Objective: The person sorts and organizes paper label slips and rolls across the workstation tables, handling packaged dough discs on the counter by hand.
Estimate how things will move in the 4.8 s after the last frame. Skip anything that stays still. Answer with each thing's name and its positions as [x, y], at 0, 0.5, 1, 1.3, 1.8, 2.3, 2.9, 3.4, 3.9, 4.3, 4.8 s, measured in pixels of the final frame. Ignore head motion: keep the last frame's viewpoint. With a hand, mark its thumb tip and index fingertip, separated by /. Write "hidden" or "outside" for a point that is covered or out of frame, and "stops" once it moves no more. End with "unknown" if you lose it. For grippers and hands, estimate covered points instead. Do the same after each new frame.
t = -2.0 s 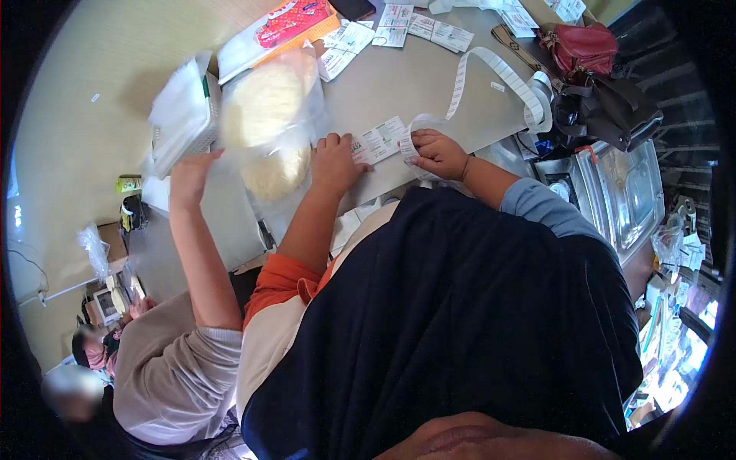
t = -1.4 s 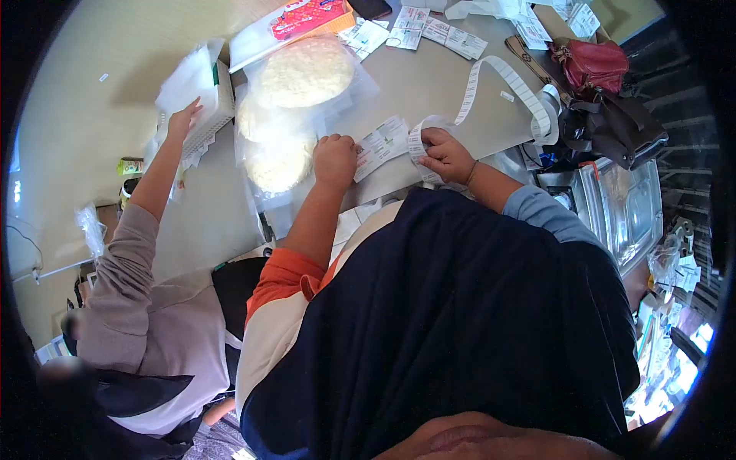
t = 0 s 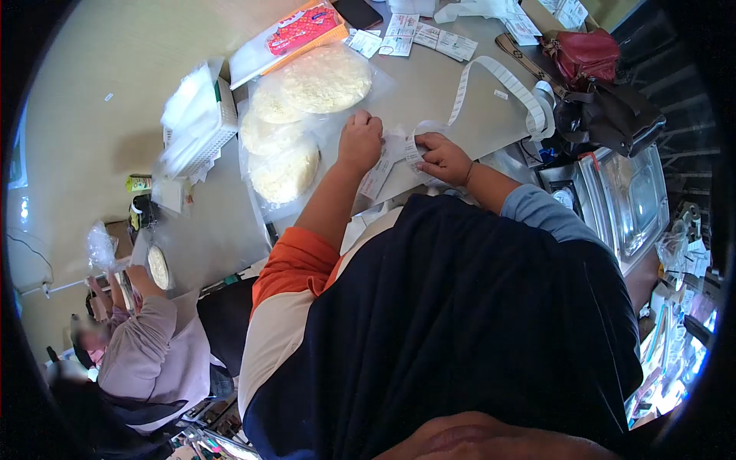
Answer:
long white sticker strip roll: [481, 60] [483, 59] [483, 58] [484, 59] [483, 58] [482, 58] [484, 58] [489, 60] [500, 67] [536, 120] [530, 110]
printed paper label slip: [389, 143] [374, 142] [385, 116] [387, 121] [371, 110] [372, 108] [336, 79] [452, 82] stops
dough disc in clear bag: [325, 79] [325, 79] [325, 79] [325, 79] [325, 79] [325, 79] [339, 70] [331, 76] [385, 61] [449, 59] [443, 73]
left hand: [378, 137]/[377, 127] [342, 146]/[345, 147] [362, 130]/[369, 130] [361, 134]/[369, 134] [346, 129]/[346, 127] [349, 122]/[347, 124] [340, 107]/[324, 99] [317, 121]/[321, 127] outside [399, 78]/[404, 85] [479, 167]/[480, 154]
right hand: [422, 168]/[430, 165] [423, 168]/[429, 166] [422, 167]/[428, 165] [424, 167]/[425, 164] [424, 166]/[421, 160] [423, 167]/[427, 163] [423, 166]/[422, 162] [422, 164]/[419, 157] [508, 156]/[504, 166] [574, 175]/[567, 188] [493, 164]/[489, 176]

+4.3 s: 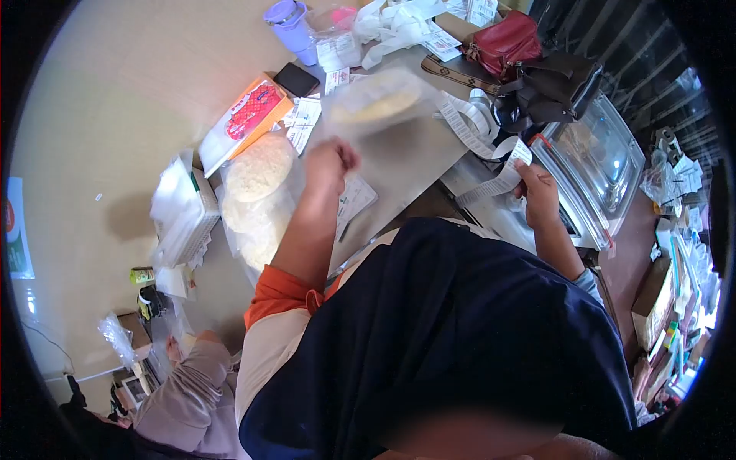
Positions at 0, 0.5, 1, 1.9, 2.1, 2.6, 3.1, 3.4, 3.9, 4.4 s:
long white sticker strip roll: [466, 129] [453, 123] [457, 129] [454, 131] [453, 130] [454, 129] [454, 128] [454, 128] stops
printed paper label slip: [353, 193] [353, 193] [353, 193] [337, 199] [337, 199] [336, 198] [333, 199] [327, 203] [314, 192] [279, 214]
left hand: [338, 136]/[344, 141] [421, 192]/[418, 181] [414, 211]/[410, 200] [341, 212]/[339, 215] [342, 212]/[340, 215] [342, 211]/[338, 216] [347, 212]/[331, 218] [335, 224]/[316, 218] [319, 221]/[316, 226] [290, 226]/[293, 232]
right hand: [518, 163]/[516, 178] [435, 185]/[436, 196] [428, 184]/[428, 200] stops

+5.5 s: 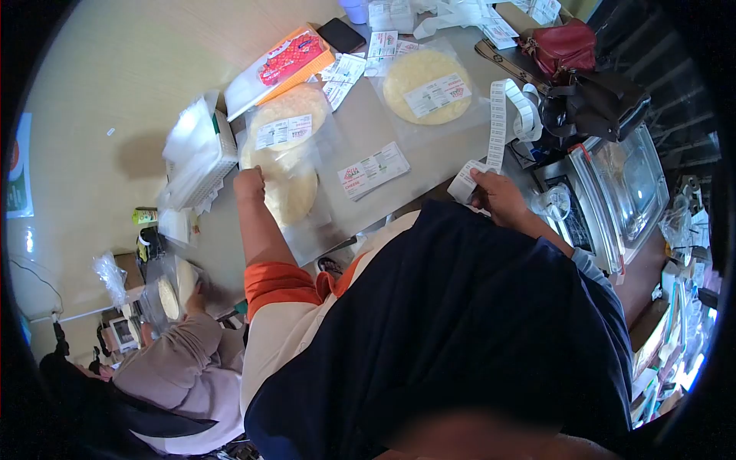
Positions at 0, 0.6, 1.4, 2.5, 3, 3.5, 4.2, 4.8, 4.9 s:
long white sticker strip roll: [498, 115] [503, 112] [513, 120] [517, 122] [509, 129] [514, 131] [529, 150] [525, 148] [524, 147]
dough disc in clear bag: [287, 118] [369, 88] [428, 82] stops
left hand: [257, 162]/[258, 171] [297, 15]/[308, 18] [430, 145]/[421, 136] [471, 164]/[468, 156] [446, 181]/[446, 174] [437, 194]/[437, 185] [371, 179]/[367, 180] [377, 175]/[364, 178] [380, 179]/[363, 177]
right hand: [474, 169]/[472, 188] [484, 167]/[479, 188] [485, 171]/[480, 194] [503, 168]/[494, 187] [464, 168]/[462, 193] [453, 173]/[455, 193] [461, 176]/[464, 191] stops

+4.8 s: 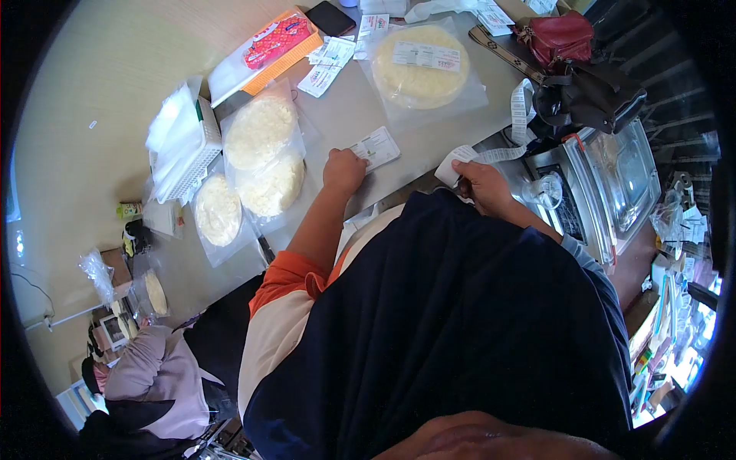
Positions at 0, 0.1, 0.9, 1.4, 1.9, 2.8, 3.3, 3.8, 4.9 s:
printed paper label slip: [373, 149] [373, 149] [369, 152] [361, 149] [278, 190] [254, 133] [434, 55] stops
dough disc in clear bag: [260, 132] [260, 132] [260, 132] [260, 132] [260, 132] [260, 133] [259, 133] [265, 110] [426, 64]
left hand: [367, 160]/[353, 164] [370, 164]/[352, 163] [350, 170]/[335, 151] [335, 152]/[334, 151] [263, 201]/[269, 205] [271, 151]/[273, 145] [221, 178]/[217, 189] [207, 79]/[214, 87] [444, 176]/[449, 160]
right hand: [454, 162]/[457, 178] [453, 162]/[457, 177] [456, 159]/[458, 177] [455, 162]/[459, 178] [454, 160]/[458, 177] [456, 159]/[458, 178] [456, 158]/[459, 177] [462, 159]/[462, 179] [473, 156]/[473, 175]

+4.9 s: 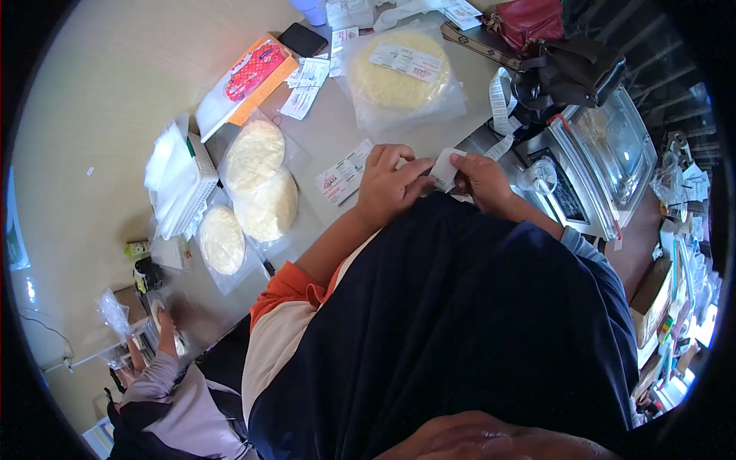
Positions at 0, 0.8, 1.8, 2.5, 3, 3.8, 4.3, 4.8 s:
long white sticker strip roll: [504, 127] [492, 126] stops
printed paper label slip: [346, 172] [346, 172] [358, 164] [354, 168] [344, 162] [253, 206] [246, 172] [402, 67]
left hand: [427, 181]/[429, 163] [365, 171]/[363, 168] [359, 179]/[346, 182] [343, 192]/[324, 174] [321, 174]/[318, 173] [255, 215]/[258, 212] [257, 172]/[261, 167] [235, 199]/[239, 205]
right hand: [454, 155]/[457, 174] [444, 156]/[448, 174] [448, 161]/[451, 181] [444, 163]/[451, 181] [443, 165]/[449, 180] [431, 161]/[436, 178] [439, 161]/[443, 177] [442, 159]/[446, 176]

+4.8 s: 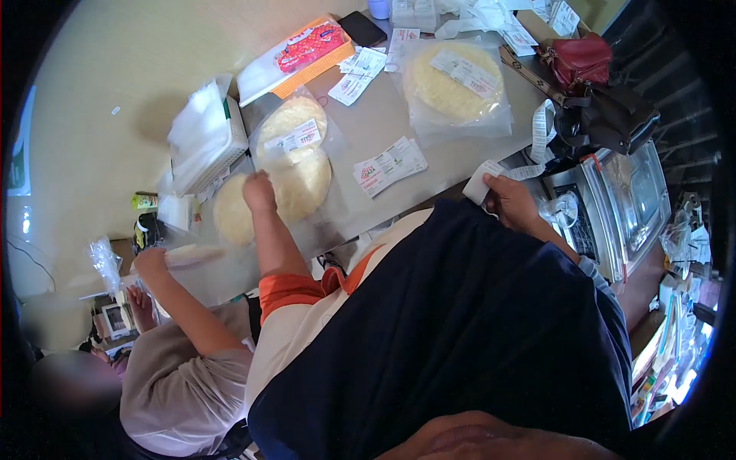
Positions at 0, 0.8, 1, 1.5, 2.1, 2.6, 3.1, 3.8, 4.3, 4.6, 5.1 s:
printed paper label slip: [389, 166] [389, 166] [389, 166] [389, 166] [389, 166] [403, 159] [399, 158] [398, 158] [390, 159] [382, 149] [313, 274]
dough disc in clear bag: [292, 131] [471, 51] [457, 73] stops
left hand: [263, 170]/[265, 177] [405, 71]/[413, 78] [413, 106]/[416, 114] [465, 189]/[467, 166] [466, 193]/[467, 184] [399, 167]/[396, 166] [390, 171]/[385, 172] [394, 172]/[375, 163] [374, 173]/[360, 166] [361, 158]/[357, 158] [303, 273]/[307, 275]
right hand: [487, 172]/[487, 189] [502, 178]/[501, 195] [507, 177]/[504, 196] [509, 158]/[496, 169] [481, 177]/[479, 197] [494, 174]/[493, 191] [492, 176]/[491, 195] [493, 181]/[492, 199] [488, 179]/[487, 197] [484, 178]/[486, 195] [478, 171]/[481, 187]

